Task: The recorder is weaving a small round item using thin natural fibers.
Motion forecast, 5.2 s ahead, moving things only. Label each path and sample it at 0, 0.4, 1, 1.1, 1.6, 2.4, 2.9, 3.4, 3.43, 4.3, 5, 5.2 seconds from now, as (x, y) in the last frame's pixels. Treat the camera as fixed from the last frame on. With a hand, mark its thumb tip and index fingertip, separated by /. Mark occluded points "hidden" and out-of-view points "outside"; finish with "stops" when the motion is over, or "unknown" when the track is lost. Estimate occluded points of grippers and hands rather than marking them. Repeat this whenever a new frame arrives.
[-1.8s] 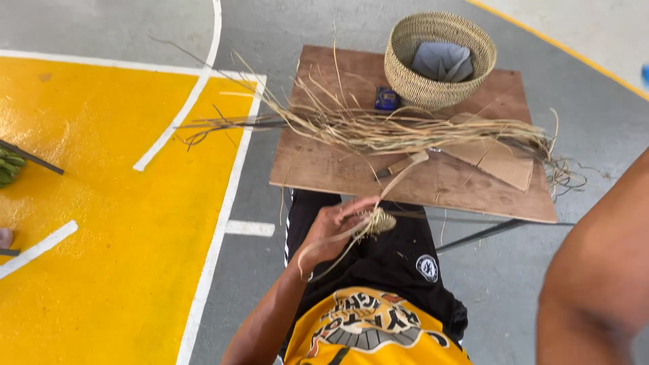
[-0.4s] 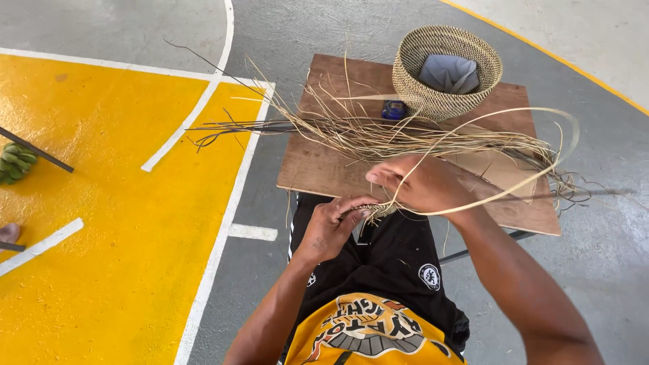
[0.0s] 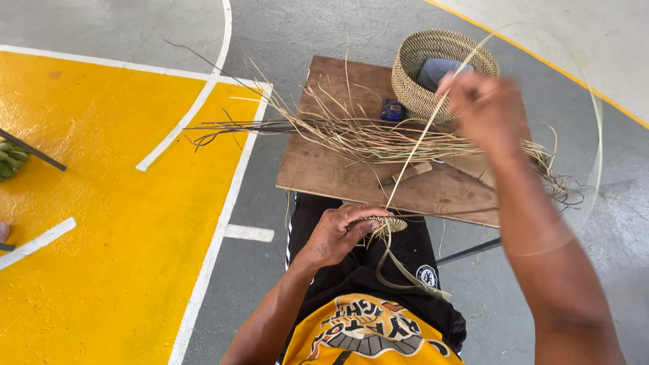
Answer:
small round woven disc: (383, 224) (371, 216) (379, 221) (380, 220) (378, 218) (380, 218) (379, 212) (378, 215) (378, 215) (372, 222) stops
long pale weaving strand: (436, 114) (464, 165) (441, 90) (444, 71) (445, 76) (429, 72) (449, 87) (437, 82) (434, 79) (417, 83) (430, 95) (421, 97)
left hand: (375, 227)/(386, 211) (362, 211)/(368, 199) (371, 208)/(375, 194) (373, 208)/(377, 195) (376, 211)/(381, 197) (379, 211)/(383, 197) (379, 214)/(382, 188) (377, 217)/(378, 186) (377, 217)/(377, 186) (375, 218)/(368, 188) stops
right hand: (456, 82)/(451, 93) (606, 102)/(603, 95) (413, 206)/(419, 194) (409, 207)/(414, 196) (406, 209)/(412, 199) (404, 209)/(412, 200) (389, 216)/(396, 205) (386, 215)/(394, 205) (386, 215)/(393, 205) (383, 217)/(389, 208) (384, 220)/(387, 212) (383, 221)/(386, 214)

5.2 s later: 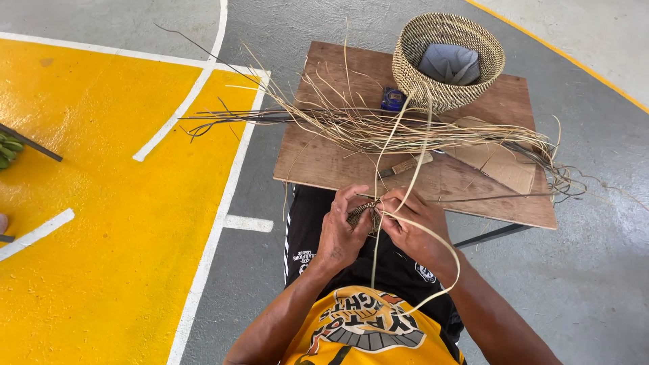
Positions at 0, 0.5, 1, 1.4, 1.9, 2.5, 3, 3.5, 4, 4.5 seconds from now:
small round woven disc: (366, 215) (373, 207) (372, 218) (377, 208) (380, 200) (379, 203) (382, 207) (380, 221) (391, 220) (393, 221)
long pale weaving strand: (421, 87) (418, 130) (406, 134) (399, 137) (428, 114) (410, 131) (389, 165) (381, 235) (395, 166) (433, 131)
left hand: (371, 214)/(363, 186) (363, 212)/(365, 196) (373, 223)/(372, 209) (375, 211)/(376, 200) (372, 206)/(379, 196) (373, 206)/(377, 197) (376, 212)/(376, 201) (378, 218)/(379, 208) stops
right hand: (380, 215)/(383, 208) (398, 193)/(402, 185) (375, 199)/(386, 203) (388, 170)/(399, 175) (430, 121)/(427, 128) (439, 103)/(442, 109) (384, 189)/(391, 186) (376, 206)/(381, 204) (397, 183)/(392, 197) (420, 151)/(417, 157)

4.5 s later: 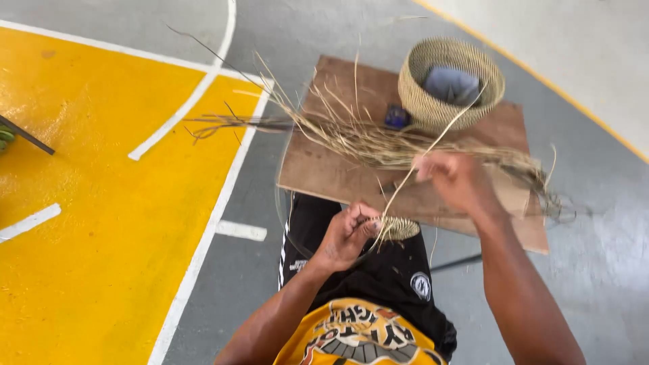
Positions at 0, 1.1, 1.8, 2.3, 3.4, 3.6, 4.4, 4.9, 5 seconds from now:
small round woven disc: (394, 228) (378, 212) (387, 219) (386, 222) (383, 230) (384, 225) (383, 219) stops
blue-handled awl: hidden (436, 209) (417, 206) hidden (625, 114) (510, 220) hidden hidden hidden
long pale weaving strand: (436, 142) (417, 147) (417, 151) (409, 192) (471, 164) (452, 125) (442, 115) (436, 120) (431, 120)
left hand: (377, 221)/(379, 218) (379, 213)/(380, 204) (380, 228)/(386, 220) (377, 229)/(381, 222) (377, 233)/(380, 225) (376, 218)/(375, 210) (381, 210)/(379, 208) stops
right hand: (423, 161)/(420, 167) (410, 199)/(412, 190) (404, 217)/(404, 212) (431, 175)/(426, 172) (639, 85)/(626, 90) (591, 194)/(595, 204) (399, 206)/(402, 197) (390, 210)/(392, 204) (388, 209)/(391, 203)

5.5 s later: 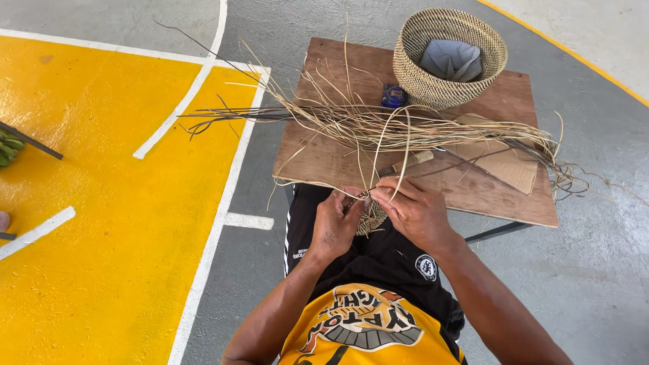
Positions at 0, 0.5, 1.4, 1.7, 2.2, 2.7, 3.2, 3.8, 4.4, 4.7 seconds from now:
small round woven disc: (368, 214) (369, 214) (366, 213) (370, 215) (371, 219) (378, 225) (376, 219) (378, 219) stops
long pale weaving strand: (402, 108) (410, 106) (395, 262) (408, 213) (411, 206) (417, 209) (426, 217) (372, 260) (372, 260) (413, 160)
left hand: (366, 201)/(364, 197) (367, 201)/(366, 198) (361, 214)/(364, 206) (363, 219)/(362, 201) (365, 222)/(365, 209) (368, 223)/(373, 215) (366, 222)/(372, 212) (368, 220)/(375, 212) (370, 218)/(374, 208) (369, 215)/(371, 205)
right hand: (374, 200)/(376, 193) (376, 200)/(379, 194) (382, 206)/(391, 197) (371, 196)/(383, 192) (360, 197)/(370, 196) (378, 182)/(393, 190) (384, 190)/(392, 193) (383, 189)/(388, 192) (385, 189)/(388, 188) (429, 129)/(434, 139)

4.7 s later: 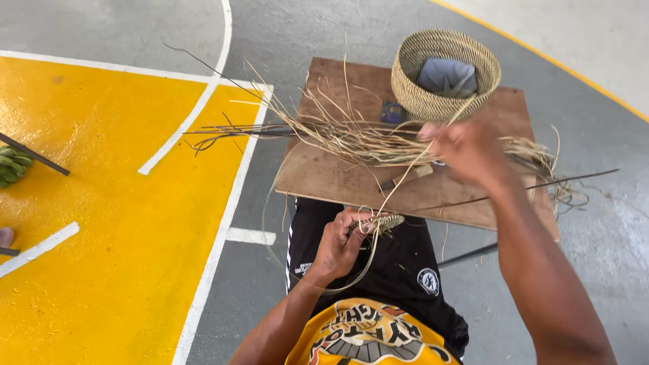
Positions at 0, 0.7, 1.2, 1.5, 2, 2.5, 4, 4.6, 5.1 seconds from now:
small round woven disc: (381, 223) (366, 214) (377, 215) (370, 223) (386, 227) (390, 229) (365, 227) (373, 220) (375, 226)
blue-handled awl: hidden hidden hidden (438, 182) hidden hidden hidden hidden (500, 153)
long pale weaving strand: (411, 167) (376, 181) (382, 178) (374, 251) (380, 207) (397, 185) (378, 153) (373, 154) (427, 151)
left hand: (370, 222)/(371, 213) (366, 216)/(366, 205) (367, 217)/(370, 207) (368, 219)/(370, 211) (369, 226)/(371, 220) (372, 232)/(376, 226) (365, 229)/(367, 217) stops
right hand: (425, 137)/(430, 147) (375, 208)/(385, 203) (381, 189)/(386, 184) (368, 208)/(383, 205) (387, 198)/(392, 199) (402, 170)/(416, 181) (383, 219)/(381, 213) (397, 202)/(396, 200) (496, 93)/(491, 101)

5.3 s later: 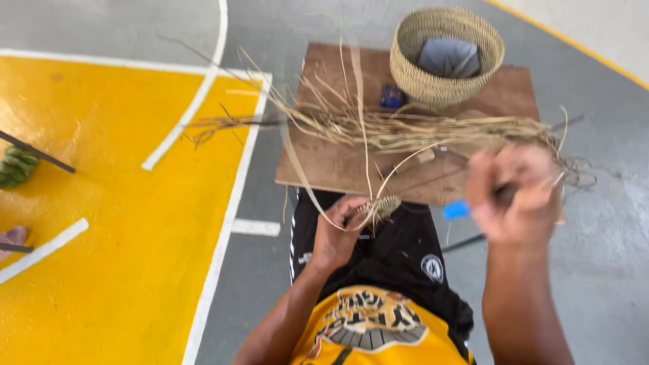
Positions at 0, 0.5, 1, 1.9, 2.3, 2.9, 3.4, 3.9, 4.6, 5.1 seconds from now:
small round woven disc: (377, 211) (371, 208) (371, 211) (367, 212) (371, 205) (369, 213) (359, 209) (357, 206) (374, 210) (367, 212)
blue-handled awl: (458, 210) hidden hidden hidden hidden hidden (391, 209) (387, 202) (420, 189) (447, 178)
long pale weaving strand: (408, 159) (402, 136) (391, 143) (384, 146) (387, 227) (383, 264) (448, 194) (429, 238) (355, 244) (374, 246)
right hand: (506, 164)/(496, 161) (389, 194)/(390, 183) (382, 195)/(382, 186) (375, 199)/(379, 194) (388, 190)/(393, 179) (380, 195)/(389, 192) (379, 201)/(378, 187) (373, 199)/(375, 189) (386, 199)/(392, 189) (375, 181)/(391, 192)

